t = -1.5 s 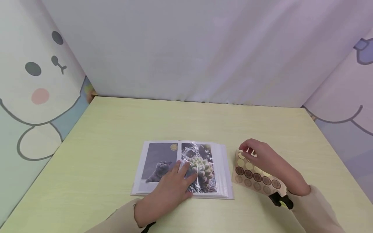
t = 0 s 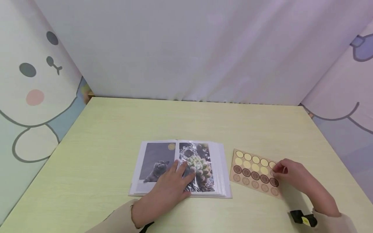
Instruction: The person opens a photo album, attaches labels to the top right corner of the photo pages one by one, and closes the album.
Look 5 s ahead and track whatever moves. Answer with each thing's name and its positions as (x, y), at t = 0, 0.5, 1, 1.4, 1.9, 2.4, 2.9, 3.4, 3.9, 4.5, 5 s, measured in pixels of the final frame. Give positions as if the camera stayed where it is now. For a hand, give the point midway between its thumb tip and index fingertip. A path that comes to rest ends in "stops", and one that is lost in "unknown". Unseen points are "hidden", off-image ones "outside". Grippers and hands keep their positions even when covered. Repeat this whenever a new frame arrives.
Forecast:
round tan sticker: (273, 172) (273, 172) (273, 172) (273, 172) (273, 172) (272, 171) (274, 170) (268, 162) (232, 145) (207, 145) (204, 147)
right hand: (278, 175) (277, 175) (277, 175) (277, 175) (277, 174) (279, 176) (281, 173) (273, 165) (238, 148) (211, 148) (207, 149)

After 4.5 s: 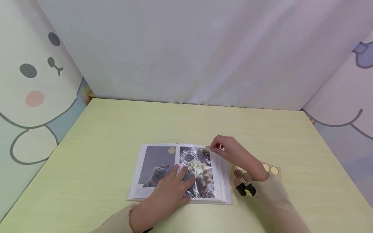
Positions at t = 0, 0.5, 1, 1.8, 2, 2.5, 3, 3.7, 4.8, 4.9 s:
left hand: (192, 192) (192, 192) (192, 192) (192, 193) (192, 193) (193, 193) (192, 193) (192, 193) (147, 149) (146, 149)
right hand: (212, 152) (208, 153) (207, 150) (208, 150) (207, 151) (207, 153) (207, 152) (214, 161) (213, 192) (213, 192)

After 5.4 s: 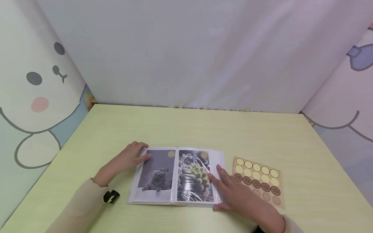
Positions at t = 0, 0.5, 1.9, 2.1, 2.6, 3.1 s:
white photo album: (177, 177) (177, 177) (196, 175) (199, 175) (200, 175) (202, 176)
left hand: (147, 153) (147, 149) (180, 168) (193, 180) (199, 201) (200, 201)
right hand: (211, 194) (212, 195) (210, 183) (207, 172) (215, 169) (215, 179)

